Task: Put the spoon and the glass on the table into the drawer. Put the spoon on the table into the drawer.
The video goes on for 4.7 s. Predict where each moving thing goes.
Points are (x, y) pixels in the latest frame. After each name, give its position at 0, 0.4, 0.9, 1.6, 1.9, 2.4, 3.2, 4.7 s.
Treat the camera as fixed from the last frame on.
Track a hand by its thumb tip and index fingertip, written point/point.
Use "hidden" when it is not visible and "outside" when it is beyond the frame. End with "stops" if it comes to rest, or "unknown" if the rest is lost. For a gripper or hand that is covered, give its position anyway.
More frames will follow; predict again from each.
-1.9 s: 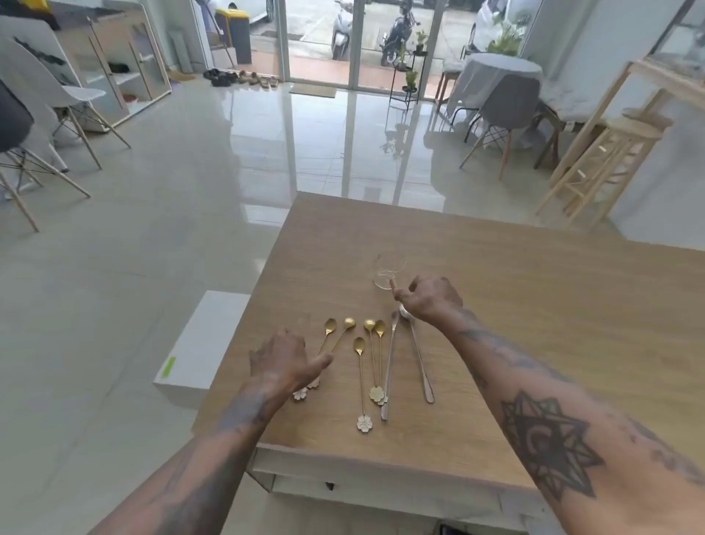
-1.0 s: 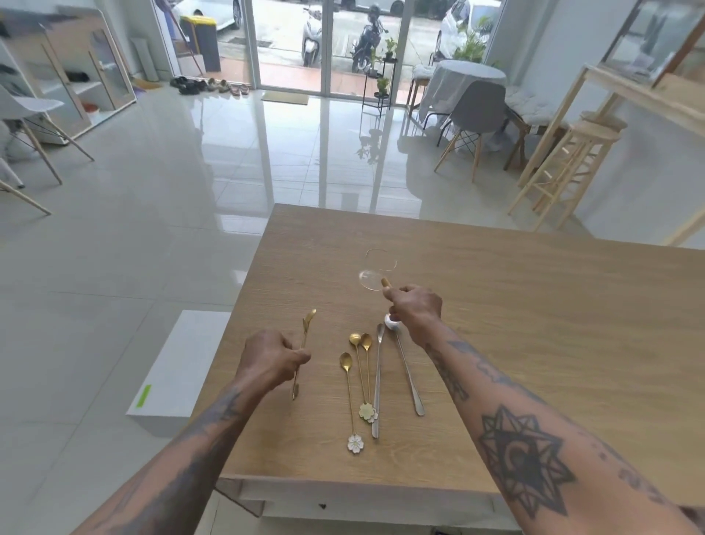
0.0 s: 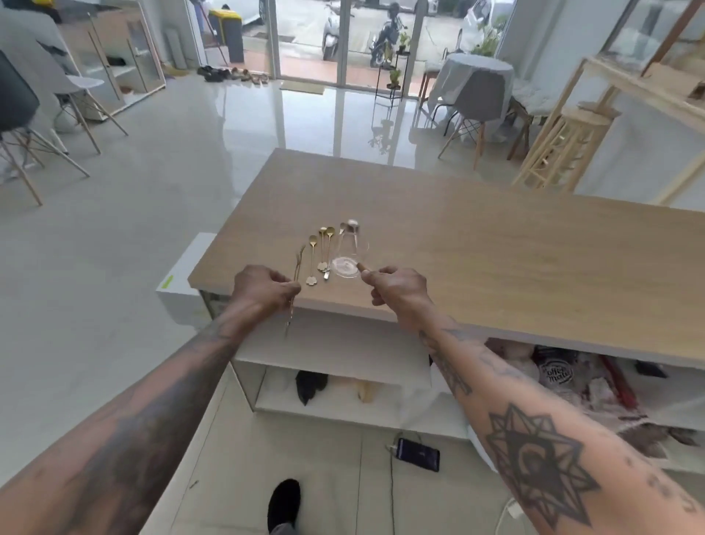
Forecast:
small glass cup with wooden handle: (349, 257) (302, 344) (300, 332) (299, 310) stops
pair of gold flower-handled spoons: (294, 290) (257, 366) (268, 342) (272, 326) stops
pair of gold flower-handled spoons: (317, 255) (317, 255) (317, 255) (317, 255) (317, 255) (317, 255) (317, 255) (296, 223)
silver spoon with large bowl: (356, 239) (356, 239) (356, 239) (356, 239) (356, 239) (356, 239) (356, 239) (354, 224)
left hand: (301, 283)/(295, 289) (260, 365)/(258, 370) (269, 340)/(266, 345) (278, 323)/(268, 323) (262, 325)/(254, 332) (242, 357)/(238, 363) (307, 250)/(299, 258) (299, 220)/(297, 224)
right hand: (363, 272)/(368, 280) (322, 361)/(327, 363) (304, 337)/(306, 353) (301, 316)/(308, 328) (310, 319)/(316, 323) (368, 357)/(369, 358) (371, 246)/(370, 252) (359, 227)/(359, 237)

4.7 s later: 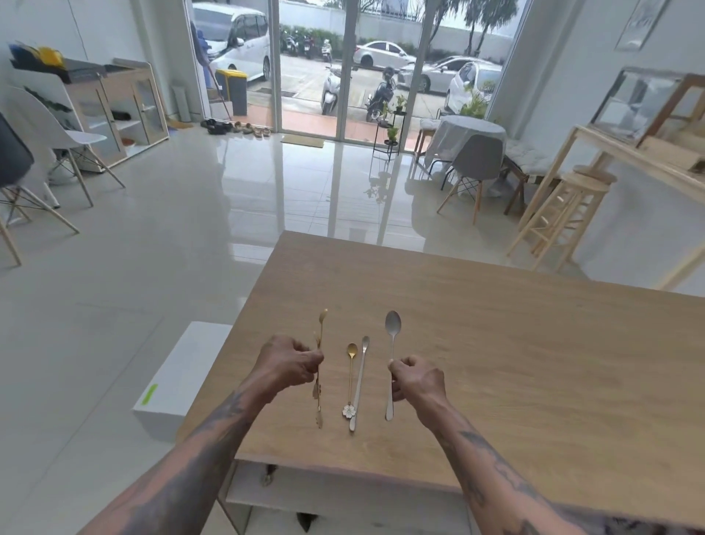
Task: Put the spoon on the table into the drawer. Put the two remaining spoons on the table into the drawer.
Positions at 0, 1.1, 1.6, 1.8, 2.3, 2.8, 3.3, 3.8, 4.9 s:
pair of gold flower-handled spoons: (319, 368) outside (322, 514) (334, 478) (337, 468) (338, 479) stops
silver spoon with large bowl: (391, 365) outside (345, 509) (352, 479) (353, 469) (356, 480) stops
left hand: (321, 358)/(319, 366) outside (322, 515)/(320, 515) (332, 469)/(330, 474) (340, 456)/(332, 452) (304, 500)/(305, 512) (271, 451)/(271, 459) (340, 385)/(341, 387) (341, 376)/(337, 389)
right hand: (395, 365)/(394, 375) outside (346, 514)/(341, 520) (355, 481)/(352, 487) (358, 460)/(353, 473) (384, 500)/(379, 507) (438, 470)/(443, 499) (374, 397)/(370, 403) (367, 381)/(375, 390)

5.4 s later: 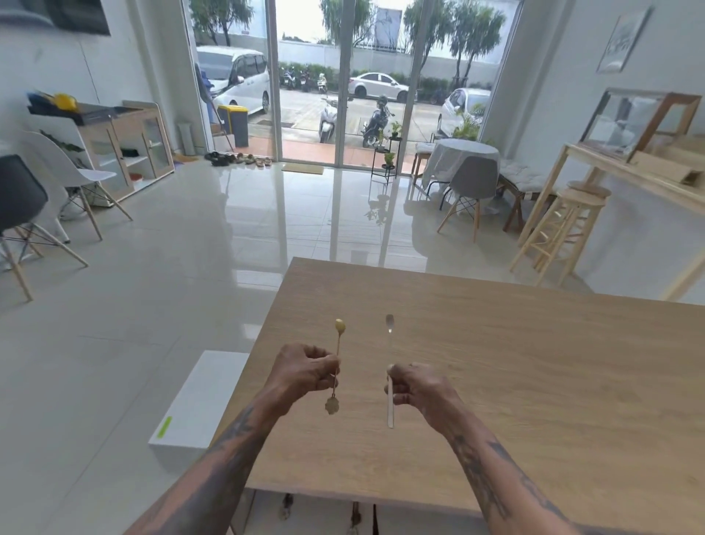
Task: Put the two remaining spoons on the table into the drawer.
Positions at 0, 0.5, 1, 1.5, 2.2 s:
single gold flower-handled spoon: (336, 366) (366, 322) (444, 447) outside (303, 510)
slim silver spoon with small bowl: (390, 371) (423, 325) (486, 447) outside (354, 506)
left hand: (336, 364)/(336, 367) (365, 319)/(365, 322) (447, 442)/(443, 444) outside (304, 503)/(299, 510)
right hand: (389, 371)/(388, 377) (419, 325)/(418, 335) (487, 449)/(480, 456) outside (353, 513)/(353, 519)

